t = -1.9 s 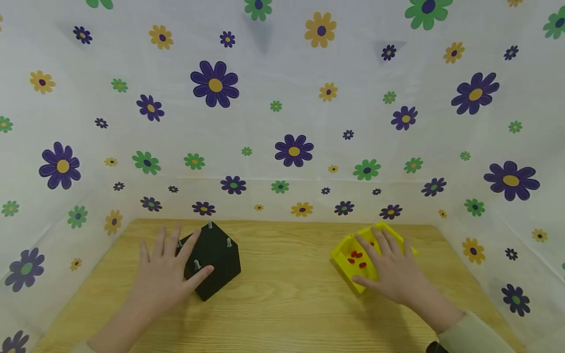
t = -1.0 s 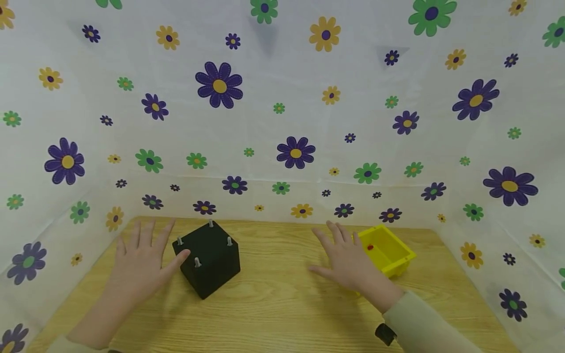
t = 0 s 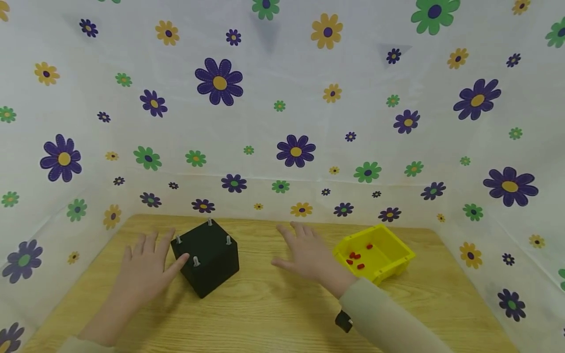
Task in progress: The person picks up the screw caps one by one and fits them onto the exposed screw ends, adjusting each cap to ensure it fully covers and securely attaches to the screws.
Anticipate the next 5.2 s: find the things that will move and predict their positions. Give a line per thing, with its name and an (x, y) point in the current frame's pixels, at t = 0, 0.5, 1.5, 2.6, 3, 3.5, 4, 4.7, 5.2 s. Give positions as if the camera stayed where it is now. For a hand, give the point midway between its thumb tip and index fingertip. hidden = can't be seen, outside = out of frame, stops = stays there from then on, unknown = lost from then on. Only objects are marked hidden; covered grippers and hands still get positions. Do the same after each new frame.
black box with four screws: (207, 258) (207, 258) (207, 258) (214, 260) (219, 264) (228, 264) (239, 266) (248, 270) (251, 274)
left hand: (180, 237) (180, 239) (181, 241) (188, 241) (193, 244) (203, 242) (215, 241) (226, 242) (232, 242)
right hand: (266, 239) (247, 240) (228, 247) (232, 256) (238, 260) (246, 264) (256, 270) (263, 281) (267, 286)

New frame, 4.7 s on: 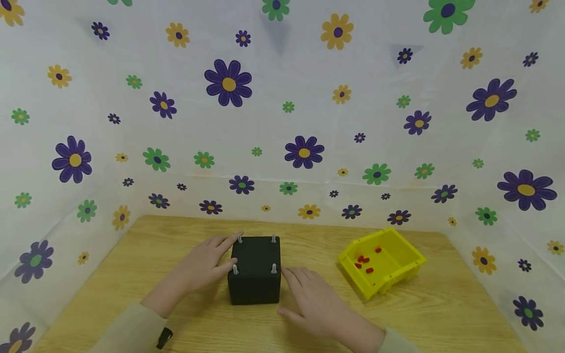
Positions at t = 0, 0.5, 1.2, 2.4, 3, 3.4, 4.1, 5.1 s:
left hand: (234, 241) (239, 241) (243, 244) (244, 239) (261, 233) (274, 233) (297, 238) (326, 248)
right hand: (270, 280) (274, 286) (277, 292) (286, 290) (300, 281) (309, 277) (331, 273) (356, 274)

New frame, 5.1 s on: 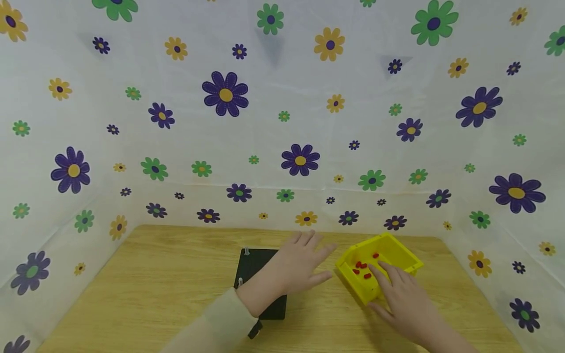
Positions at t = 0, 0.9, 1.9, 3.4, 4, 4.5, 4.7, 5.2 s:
yellow plastic bin: (379, 267) (379, 267) (379, 267) (379, 268) (375, 272) (369, 274) (367, 274) (363, 275)
left hand: (323, 254) (342, 259) (352, 256) (347, 265) (343, 273) (338, 280) (336, 281) (332, 287)
right hand: (353, 279) (370, 277) (381, 275) (381, 278) (376, 280) (376, 277) (374, 274) (366, 273)

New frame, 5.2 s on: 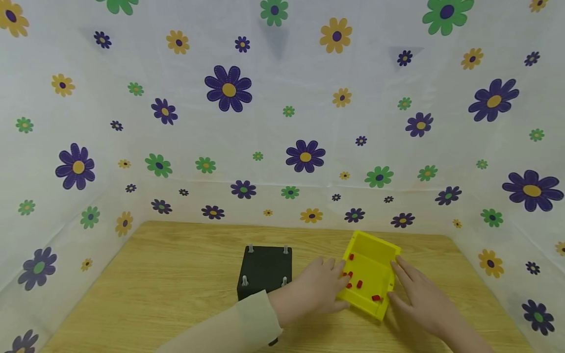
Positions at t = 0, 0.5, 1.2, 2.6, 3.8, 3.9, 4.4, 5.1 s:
yellow plastic bin: (369, 275) (367, 275) (364, 277) (356, 285) (351, 289) stops
left hand: (337, 286) (331, 284) (327, 277) (320, 292) (316, 305) (316, 304) (318, 302) (313, 280)

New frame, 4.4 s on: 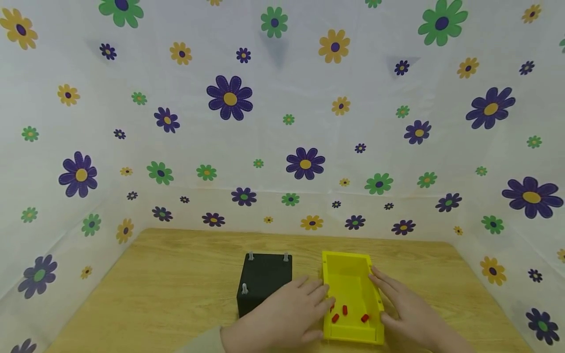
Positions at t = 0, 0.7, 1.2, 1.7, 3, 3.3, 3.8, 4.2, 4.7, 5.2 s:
left hand: (319, 310) (313, 287) (305, 271) (289, 258) (249, 247) stops

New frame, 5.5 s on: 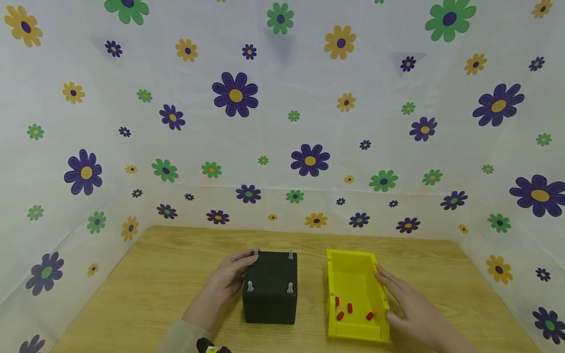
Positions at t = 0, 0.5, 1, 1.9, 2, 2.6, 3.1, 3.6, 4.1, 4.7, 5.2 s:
right hand: (362, 282) (359, 280) (357, 273) (340, 274) (337, 274) (327, 277) (325, 282) (323, 286) stops

